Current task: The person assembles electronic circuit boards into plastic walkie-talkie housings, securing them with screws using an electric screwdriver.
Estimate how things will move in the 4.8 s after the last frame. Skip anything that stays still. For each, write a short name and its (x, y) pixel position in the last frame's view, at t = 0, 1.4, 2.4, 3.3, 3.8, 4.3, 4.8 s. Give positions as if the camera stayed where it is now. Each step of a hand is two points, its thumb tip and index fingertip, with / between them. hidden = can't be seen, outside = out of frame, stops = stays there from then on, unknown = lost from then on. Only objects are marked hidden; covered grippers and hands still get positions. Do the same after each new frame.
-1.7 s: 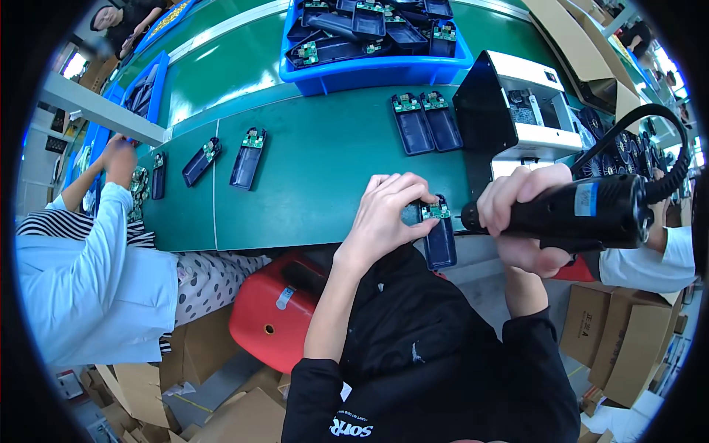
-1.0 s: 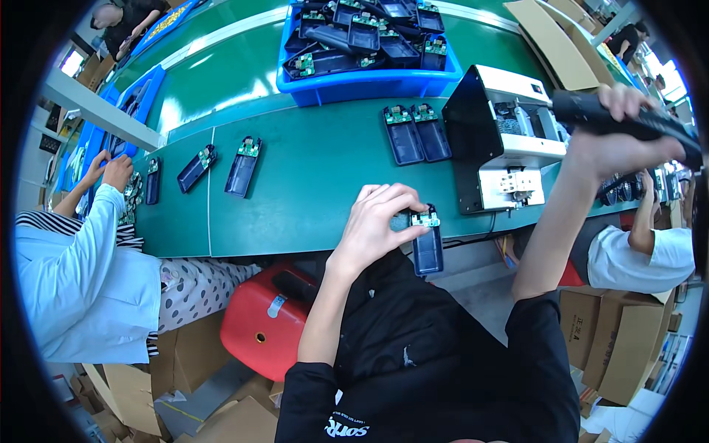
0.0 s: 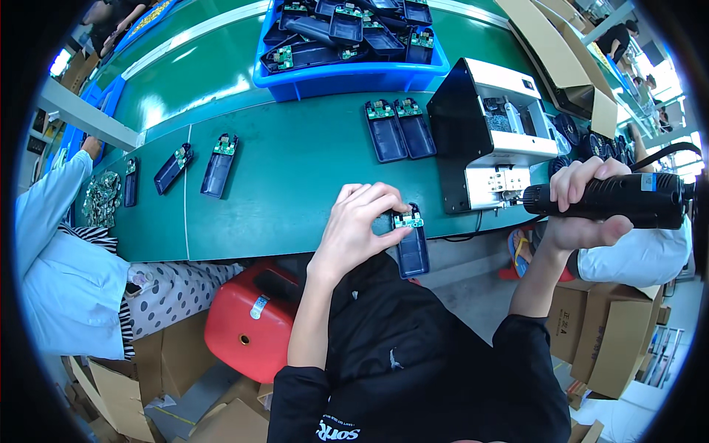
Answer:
black electric screwdriver: (607, 199) hidden (502, 221) (505, 221) (543, 270) (561, 244) (621, 234)
dark housing with circuit board: (411, 240) (415, 240) (414, 240) (401, 244) (360, 129) stops
dark housing with circuit board: (219, 166) (219, 166) (219, 166) (219, 166) (219, 166) (219, 166) (231, 193)
left hand: (404, 229)/(399, 212) (408, 229)/(404, 211) (407, 228)/(404, 211) (393, 226)/(393, 206) (358, 116)/(356, 95) (220, 142)/(243, 119) (231, 180)/(247, 150)

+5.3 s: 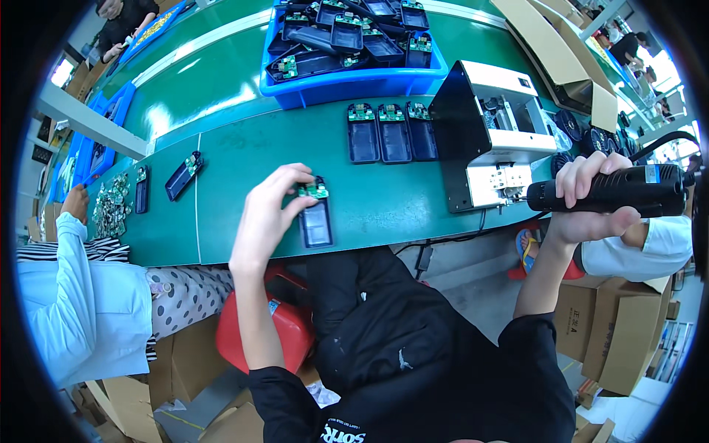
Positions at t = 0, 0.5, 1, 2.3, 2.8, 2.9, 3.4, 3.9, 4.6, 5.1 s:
black electric screwdriver: (609, 192) (604, 190) hidden (506, 205) (491, 195) (491, 194) (486, 193) (482, 177) (483, 184) (488, 200)
dark housing with circuit board: (315, 214) (406, 233) stops
left hand: (311, 200)/(306, 180) (398, 222)/(395, 203) (401, 224)/(397, 206) (405, 221)/(402, 204) stops

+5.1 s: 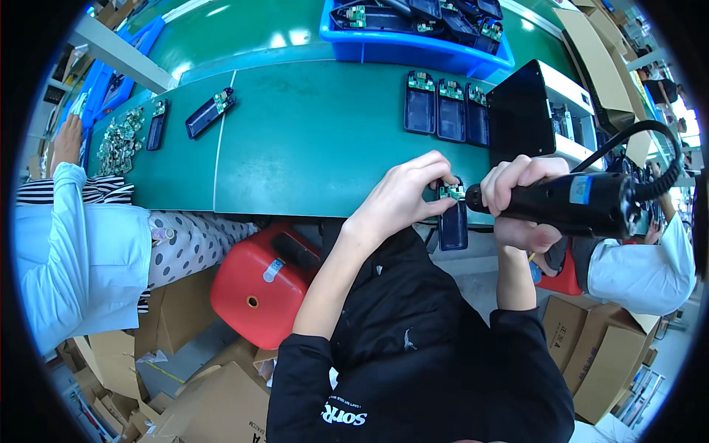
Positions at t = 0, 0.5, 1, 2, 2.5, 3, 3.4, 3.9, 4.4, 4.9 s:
black electric screwdriver: (556, 202) (553, 188) (567, 252) (641, 264) (635, 219) (620, 245) (572, 220) (559, 215) (553, 213) (553, 207)
dark housing with circuit board: (452, 215) (448, 212) (386, 108) stops
dark housing with circuit board: (211, 113) (211, 113) (211, 113) (242, 149) (364, 194) (444, 223) stops
left hand: (449, 204)/(449, 185) (448, 202)/(449, 182) (382, 92)/(382, 74) (244, 137)/(249, 114) (350, 180)/(350, 153) (440, 212)/(442, 192) stops
right hand: (555, 263)/(525, 175) (547, 243)/(517, 169) (576, 293)/(557, 231) (657, 305)/(645, 241) (654, 248)/(630, 189) (641, 297)/(620, 216) (571, 302)/(541, 191) (555, 299)/(528, 185) (547, 296)/(524, 180) (558, 259)/(518, 180)

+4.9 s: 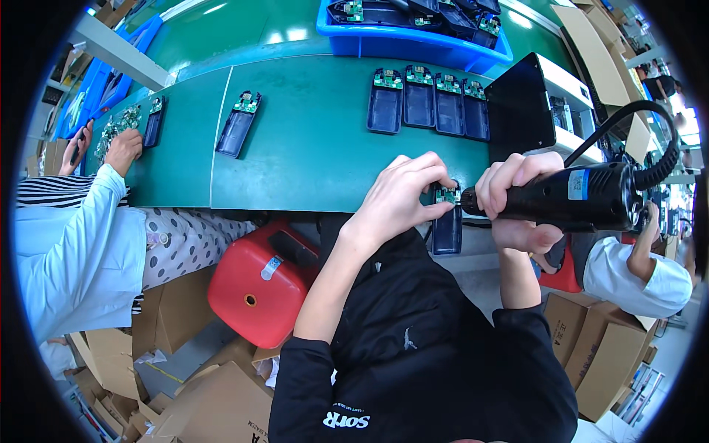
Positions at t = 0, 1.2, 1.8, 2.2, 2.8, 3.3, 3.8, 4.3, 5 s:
black electric screwdriver: (556, 198) (586, 233) (649, 237) (647, 207) (624, 239) (593, 213) hidden hidden (580, 219)
dark housing with circuit board: (446, 218) (350, 100) (380, 94) stops
dark housing with circuit board: (238, 124) (238, 124) (241, 136) (306, 171) (450, 214) (456, 219) (462, 223) stops
left hand: (442, 209)/(445, 188) (352, 76)/(352, 59) (239, 124)/(249, 102) (302, 160)/(308, 133) (453, 200)/(460, 179) unknown
right hand: (563, 251)/(519, 171) (601, 271)/(574, 213) (666, 279)/(646, 212) (670, 239)/(640, 176) (642, 280)/(614, 207) (593, 266)/(554, 177) unknown

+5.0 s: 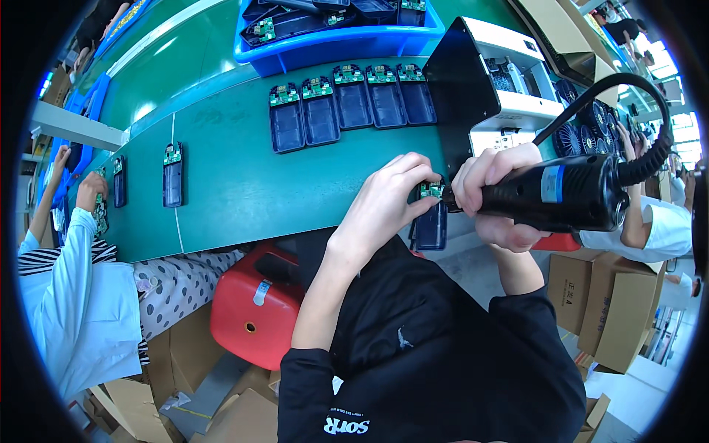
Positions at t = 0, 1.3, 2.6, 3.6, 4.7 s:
black electric screwdriver: (541, 194) (559, 236) (640, 185) (630, 179) (513, 163)
dark housing with circuit board: (430, 215) (269, 119) (282, 112) stops
dark housing with circuit board: (173, 175) (173, 175) (263, 201) (398, 207) (407, 208)
left hand: (432, 202)/(433, 179) (270, 104)/(265, 87) (249, 189)/(246, 160) (379, 190)/(382, 169) (404, 194)/(402, 173)
right hand: (536, 269)/(492, 168) (541, 290)/(531, 216) (671, 231)/(634, 157) (625, 214)/(584, 150) (528, 226)/(465, 136)

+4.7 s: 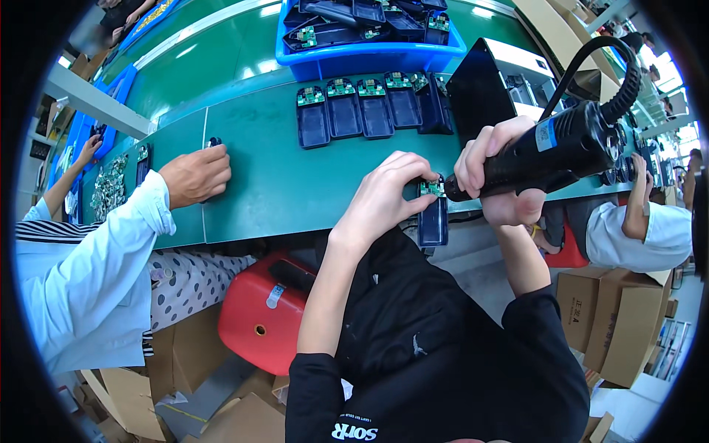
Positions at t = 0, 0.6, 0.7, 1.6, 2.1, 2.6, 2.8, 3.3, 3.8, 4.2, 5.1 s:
black electric screwdriver: (532, 158) (531, 162) (532, 167) (540, 179) (553, 203) (554, 204) (557, 199) (612, 196) (618, 164) (614, 156) (544, 163)
dark housing with circuit board: (432, 212) (434, 213) (434, 213) (409, 227) (267, 138) (320, 109) (306, 114) stops
dark housing with circuit board: hidden hidden hidden (212, 176) (212, 176) (212, 176) (212, 176) (237, 193) (334, 197) (367, 205) (428, 216)
left hand: (429, 199)/(429, 179) (431, 199)/(431, 180) (430, 199)/(430, 180) (403, 210)/(406, 190) (268, 125)/(266, 110) (310, 99)/(308, 77) (270, 114)/(273, 87) (230, 182)/(231, 158) (330, 185)/(332, 157) (363, 192)/(365, 167) (425, 204)/(426, 184)
right hand: (547, 205)/(491, 139) (535, 208)/(485, 146) (536, 217)/(485, 150) (548, 243)/(497, 174) (562, 238)/(526, 191) (562, 234)/(531, 195) (565, 227)/(537, 192) (635, 220)/(599, 178) (648, 185)/(607, 136) (641, 177)/(596, 136) (555, 215)/(493, 144)

